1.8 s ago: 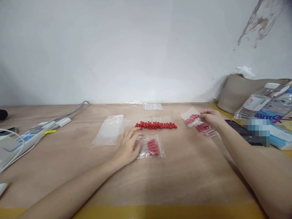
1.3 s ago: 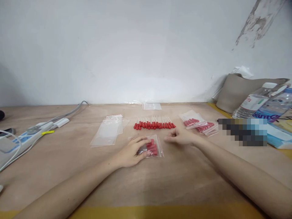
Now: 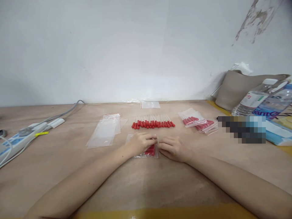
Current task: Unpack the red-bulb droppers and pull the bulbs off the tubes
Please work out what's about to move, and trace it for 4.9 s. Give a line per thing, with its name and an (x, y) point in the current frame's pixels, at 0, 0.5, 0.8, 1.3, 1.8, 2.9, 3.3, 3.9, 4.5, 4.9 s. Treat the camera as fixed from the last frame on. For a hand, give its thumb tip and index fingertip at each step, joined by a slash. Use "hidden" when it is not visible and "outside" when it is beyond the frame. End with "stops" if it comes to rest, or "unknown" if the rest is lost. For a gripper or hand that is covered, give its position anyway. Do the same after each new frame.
clear zip bag: (144, 147) (144, 148) (144, 148) (144, 148) (143, 147) (148, 143) (146, 143) (148, 141) stops
bunch of red-bulb droppers: hidden hidden hidden hidden hidden (148, 141) (147, 143) (158, 135) (164, 112) (158, 119)
left hand: (154, 141)/(157, 143) (153, 142)/(155, 143) (153, 142)/(156, 143) (153, 142)/(156, 143) (153, 142)/(155, 144) (148, 149)/(151, 134) (146, 149)/(149, 137) (146, 150)/(150, 135) (146, 150)/(150, 138) (146, 150)/(150, 138)
right hand: (160, 148)/(159, 150) (160, 148)/(163, 151) (160, 148)/(161, 150) (159, 146)/(158, 147) (158, 148)/(159, 150) (156, 144)/(155, 145) (152, 144)/(153, 140) (169, 128)/(169, 126) (166, 113)/(166, 111) (161, 120)/(158, 118)

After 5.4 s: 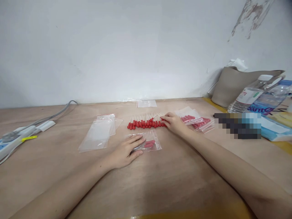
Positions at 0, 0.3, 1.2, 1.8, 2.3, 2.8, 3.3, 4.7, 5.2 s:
clear zip bag: (145, 142) (144, 142) (145, 142) (144, 143) (143, 143) (137, 143) (138, 148) (100, 130) (96, 131)
bunch of red-bulb droppers: (145, 145) (145, 145) (145, 145) (146, 146) (164, 129) (157, 114) (159, 114) hidden hidden
left hand: (142, 151)/(147, 139) (142, 152)/(146, 139) (143, 152)/(147, 139) (144, 151)/(147, 138) (142, 152)/(148, 143) (147, 156)/(156, 145) (135, 136)/(134, 136) (116, 129)/(112, 121) (124, 127)/(122, 118)
right hand: (162, 121)/(160, 120) (156, 119)/(152, 117) (162, 132)/(160, 132) (152, 146)/(148, 145) (173, 127)/(170, 124) (159, 113)/(158, 113) (164, 113)/(162, 112) (182, 115)/(188, 111) (187, 113)/(189, 114)

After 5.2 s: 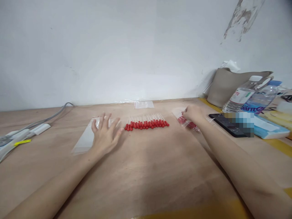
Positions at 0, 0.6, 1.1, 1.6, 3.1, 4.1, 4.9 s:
clear zip bag: (183, 116) (144, 150) (143, 151) (143, 150) (140, 152) (137, 154) (142, 148)
left hand: (122, 129)/(119, 119) (142, 157)/(150, 143) (143, 158)/(143, 135) (142, 157)/(138, 135) (149, 138)/(150, 141) (149, 142)/(148, 147) (143, 154)/(146, 138)
right hand: (184, 113)/(186, 114) (146, 135)/(145, 134) (151, 147)/(157, 151) (150, 142)/(152, 138) (154, 147)/(155, 144) (155, 143)/(156, 147) (150, 141)/(146, 141)

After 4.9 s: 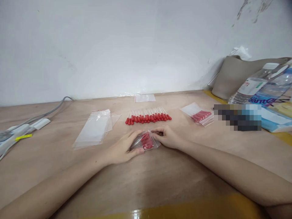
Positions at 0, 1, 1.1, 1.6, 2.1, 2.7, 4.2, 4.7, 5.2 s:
red-bulb dropper: (142, 141) (153, 131) (155, 129) (176, 103) (166, 111) (167, 113) (175, 110) stops
bunch of red-bulb droppers: hidden (144, 141) (144, 141) (144, 141) (144, 141) (144, 141) (144, 141) (146, 140) (150, 138)
right hand: (151, 135)/(147, 135) (158, 129)/(162, 124) (162, 126)/(165, 122) (184, 98)/(184, 99) (168, 114)/(167, 112) (170, 115)/(169, 116) (153, 148)/(147, 137) (155, 142)/(151, 139) (156, 142)/(152, 138)

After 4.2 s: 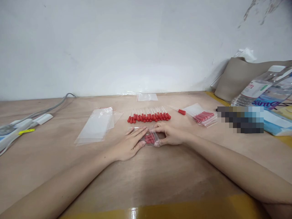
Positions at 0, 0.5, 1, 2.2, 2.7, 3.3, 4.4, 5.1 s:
clear zip bag: (144, 137) (144, 138) (145, 137) (138, 137) (139, 142) (141, 146) (107, 122) (105, 122)
bunch of red-bulb droppers: (146, 140) (148, 139) (152, 138) (169, 109) (172, 111) stops
left hand: (146, 143)/(149, 130) (146, 144)/(148, 128) (146, 147)/(150, 130) (148, 143)/(156, 134) (143, 129)/(144, 128) (140, 134)/(137, 128) (133, 119)/(133, 118) (141, 129)/(143, 130)
right hand: (155, 147)/(149, 136) (157, 141)/(153, 138) (158, 142)/(155, 137) (173, 114)/(171, 111) (181, 111)/(180, 109) (176, 113)/(177, 113) (180, 111)/(178, 112) (192, 108)/(198, 106)

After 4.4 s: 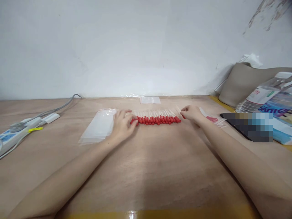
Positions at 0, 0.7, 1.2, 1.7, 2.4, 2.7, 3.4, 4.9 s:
zip bag of red-bulb droppers: hidden (199, 117) (192, 110) (155, 132) (160, 140) (160, 140) (154, 137) (157, 144)
zip bag of red-bulb droppers: hidden (201, 116) (195, 108) (163, 128) (205, 118) stops
left hand: (136, 121)/(136, 120) (144, 131)/(145, 132) (144, 131)/(146, 129) (148, 130)/(147, 123) (150, 133)/(145, 129) (150, 135)/(146, 130) (149, 139)/(142, 127) (143, 137)/(143, 131)
right hand: (182, 115)/(181, 115) (195, 112)/(201, 111) (196, 99)/(198, 102) (161, 116)/(165, 121) (199, 109)/(202, 110) (173, 138)/(161, 139) (151, 143)/(161, 141) (150, 132)/(149, 134)

